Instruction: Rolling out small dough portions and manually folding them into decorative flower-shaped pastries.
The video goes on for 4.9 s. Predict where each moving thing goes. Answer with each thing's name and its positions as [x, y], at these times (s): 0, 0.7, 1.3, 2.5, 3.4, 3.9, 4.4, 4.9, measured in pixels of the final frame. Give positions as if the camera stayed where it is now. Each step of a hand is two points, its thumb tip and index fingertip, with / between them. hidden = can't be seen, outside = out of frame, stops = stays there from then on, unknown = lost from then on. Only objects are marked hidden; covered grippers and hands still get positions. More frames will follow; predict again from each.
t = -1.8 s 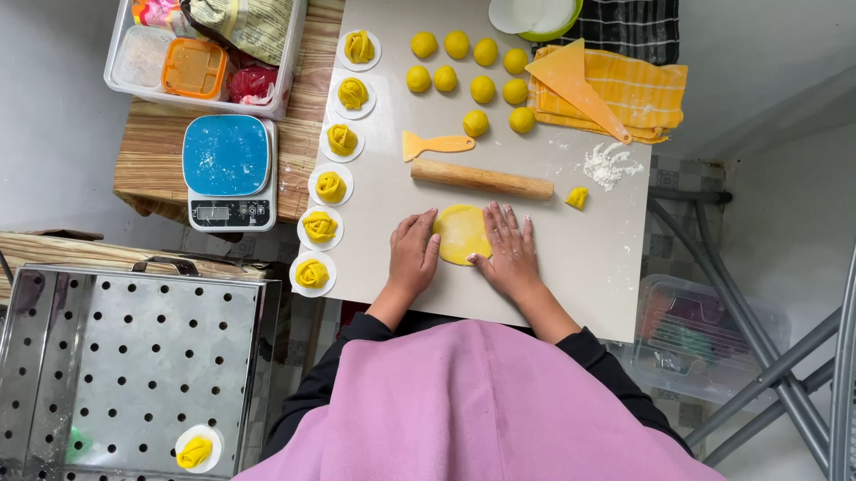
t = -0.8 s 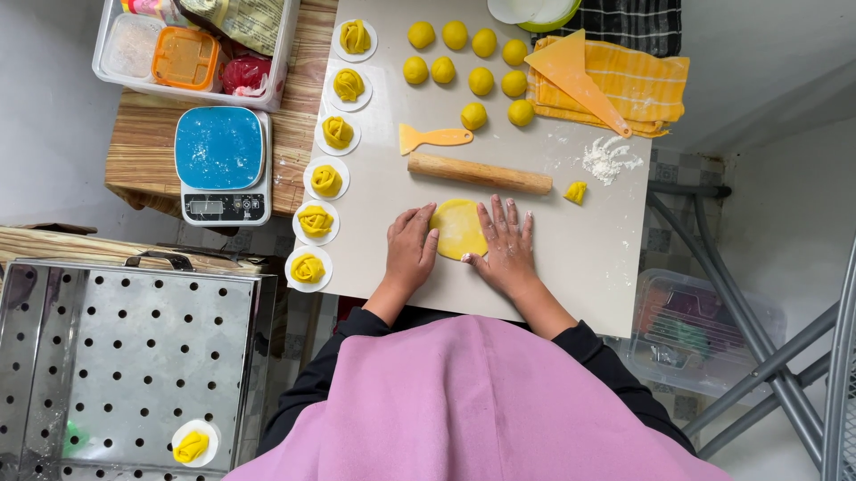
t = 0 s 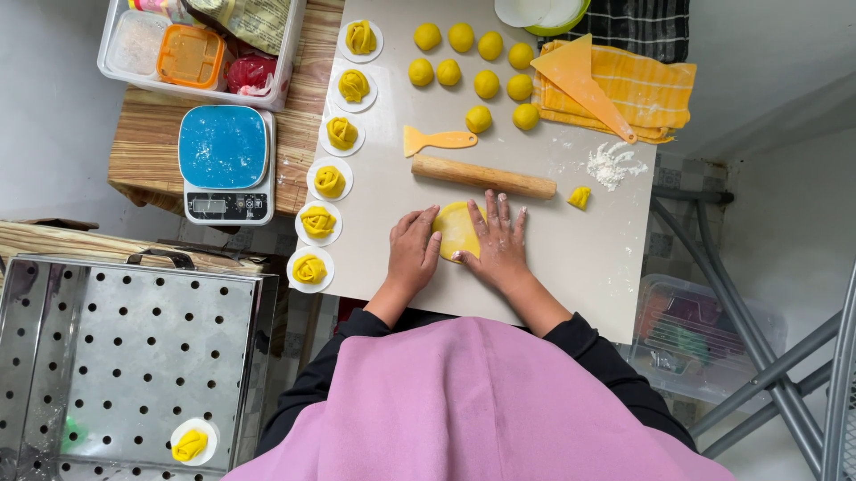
wooden rolling pin: [484, 176] [484, 176] [484, 176] [484, 176] [484, 176] [484, 176] [484, 176] [470, 206]
left hand: [436, 233]/[438, 207] [435, 232]/[437, 205] [433, 231]/[434, 203] [460, 265]/[443, 222] [481, 271]/[475, 231] [453, 268]/[437, 228] [426, 253]/[417, 217] [439, 193]/[419, 153]
right hand: [452, 257]/[471, 204] [438, 257]/[454, 206] [427, 269]/[433, 216] [461, 267]/[484, 222] [477, 272]/[495, 227] [467, 272]/[474, 224] [449, 256]/[444, 232] [487, 218]/[494, 192]

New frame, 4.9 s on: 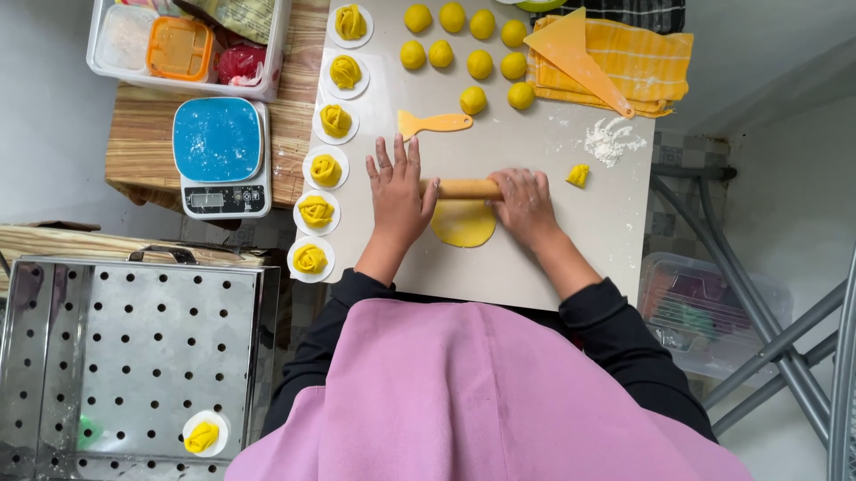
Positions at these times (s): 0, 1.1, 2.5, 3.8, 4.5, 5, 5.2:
flat yellow dough disc: [463, 219] [463, 219] [467, 215] [482, 236] [463, 218] stops
wooden rolling pin: [468, 190] [461, 183] [516, 181] [524, 177] [520, 179] [473, 222] [474, 237]
left hand: [436, 178]/[414, 138] [453, 136]/[423, 99] [454, 209]/[444, 173] [470, 229]/[471, 221] [425, 215]/[416, 188] [448, 206]/[434, 174] [450, 235]/[440, 202]
right hand: [486, 202]/[492, 175] [474, 154]/[492, 114] [537, 215]/[550, 193] [490, 235]/[487, 234] [526, 197]/[535, 173] [476, 243]/[476, 213] [480, 272]/[478, 240]

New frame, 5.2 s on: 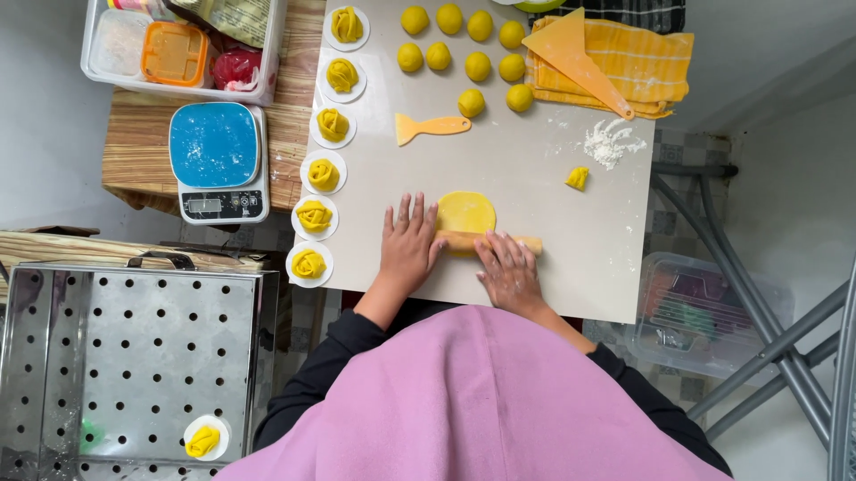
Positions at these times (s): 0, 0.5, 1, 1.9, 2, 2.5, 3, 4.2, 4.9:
flat yellow dough disc: [465, 220] [465, 220] [465, 220] [465, 220] [465, 220] [465, 220] [465, 220] [461, 227] [472, 249]
wooden rolling pin: [471, 242] [466, 230] [460, 195] [467, 241] [468, 247] [461, 207] [461, 198] [479, 166] [482, 160]
left hand: [446, 239]/[436, 206] [449, 227]/[431, 182] [448, 153]/[422, 115] [441, 243]/[422, 204] [438, 257]/[423, 218] [445, 181]/[418, 140] [430, 159]/[411, 123] [458, 199]/[456, 198] [458, 235]/[461, 221]
right hand: [478, 276]/[475, 245] [477, 248]/[481, 213] [479, 171]/[482, 134] [483, 271]/[483, 236] [484, 284]/[482, 250] [474, 196]/[479, 162] [472, 207]/[478, 168] [491, 190]/[498, 168] [482, 245]/[480, 242]

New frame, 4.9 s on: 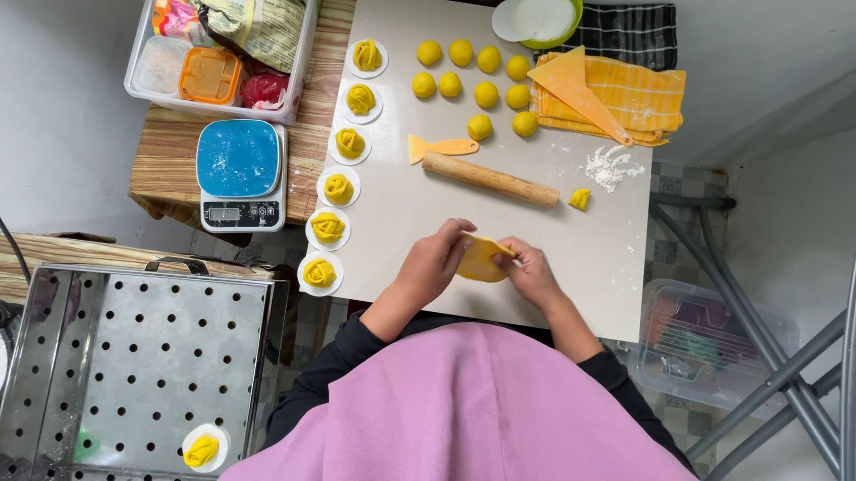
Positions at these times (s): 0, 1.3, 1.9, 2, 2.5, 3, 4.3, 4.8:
flat yellow dough disc: [481, 258] [473, 231] [471, 232] [471, 232] [471, 233] [463, 229] [473, 230] [469, 232]
left hand: [468, 243]/[471, 230] [468, 243]/[449, 205] [468, 243]/[447, 205] [470, 244]/[446, 205] [467, 250]/[445, 206] [453, 252]/[438, 217] [450, 262]/[442, 225] [449, 263]/[443, 227]
right hand: [490, 257]/[488, 254] [480, 251]/[496, 214] [478, 250]/[494, 212] [478, 250]/[494, 213] [477, 251]/[494, 213] [443, 246]/[453, 198] [449, 302]/[446, 246] [592, 219]/[591, 212]

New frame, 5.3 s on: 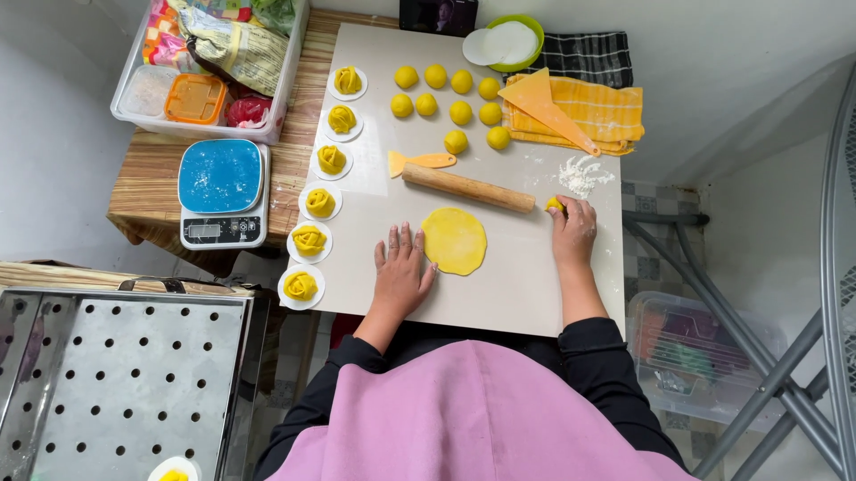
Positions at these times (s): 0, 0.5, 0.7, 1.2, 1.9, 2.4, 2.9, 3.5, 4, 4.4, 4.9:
small orange scraper: [420, 162] [420, 162] [420, 162] [421, 159] [425, 159] [427, 160] [409, 165] [438, 199] [461, 232] [585, 221] [590, 215]
left hand: [433, 264]/[422, 232] [433, 263]/[417, 231] [413, 237]/[405, 207] [398, 178]/[395, 159] [400, 167]/[398, 146] [404, 174]/[401, 152] [404, 184]/[397, 168] [430, 197]/[426, 196] [453, 234]/[452, 208] [448, 214]/[441, 190] [450, 206]/[443, 171]
right hand: [554, 206]/[559, 198] [551, 213]/[566, 199] [554, 207]/[562, 194] [554, 208]/[562, 196] [556, 211]/[560, 201] [546, 214]/[559, 200] [560, 213]/[565, 200] [506, 232]/[511, 211] [460, 233]/[464, 232] [572, 215]/[600, 215] [581, 212]/[604, 206]

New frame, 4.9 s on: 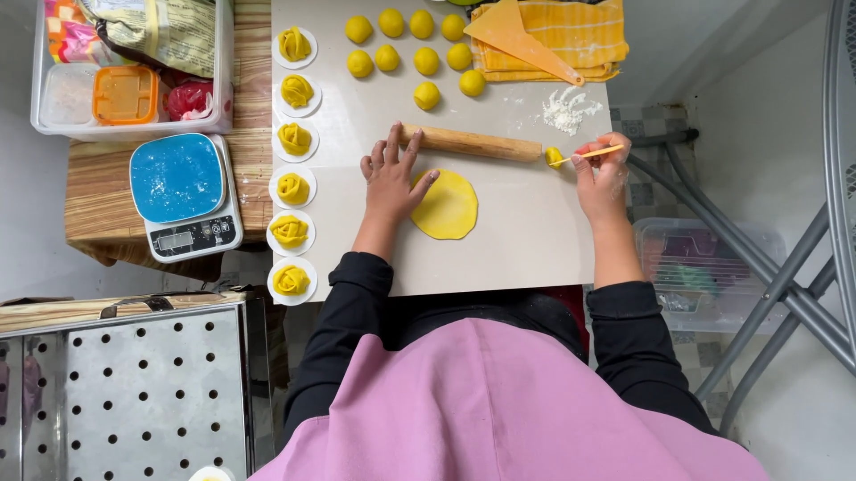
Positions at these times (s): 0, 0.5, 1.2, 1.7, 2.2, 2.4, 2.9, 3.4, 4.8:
small orange scraper: [586, 155] [574, 142] [548, 192] [537, 195] [555, 196] [547, 196] stops
tiny yellow dough piece: hidden hidden [509, 205] [497, 207] [494, 210] [496, 211] [483, 213] [464, 206] [463, 200]
left hand: [435, 171]/[422, 134] [432, 166]/[421, 133] [503, 225]/[493, 196] [501, 216]/[494, 206] [496, 211]/[497, 201] [499, 212]/[497, 205] [491, 211]/[487, 207] [455, 203]/[457, 202] [454, 196]/[455, 191]
right hand: [576, 154]/[601, 144] [561, 146]/[583, 140] [538, 193]/[576, 181] [526, 194]/[549, 182] [550, 190]/[593, 177] [556, 191]/[603, 183] [509, 208]/[522, 194] [454, 209]/[454, 193] [467, 202]/[469, 197]

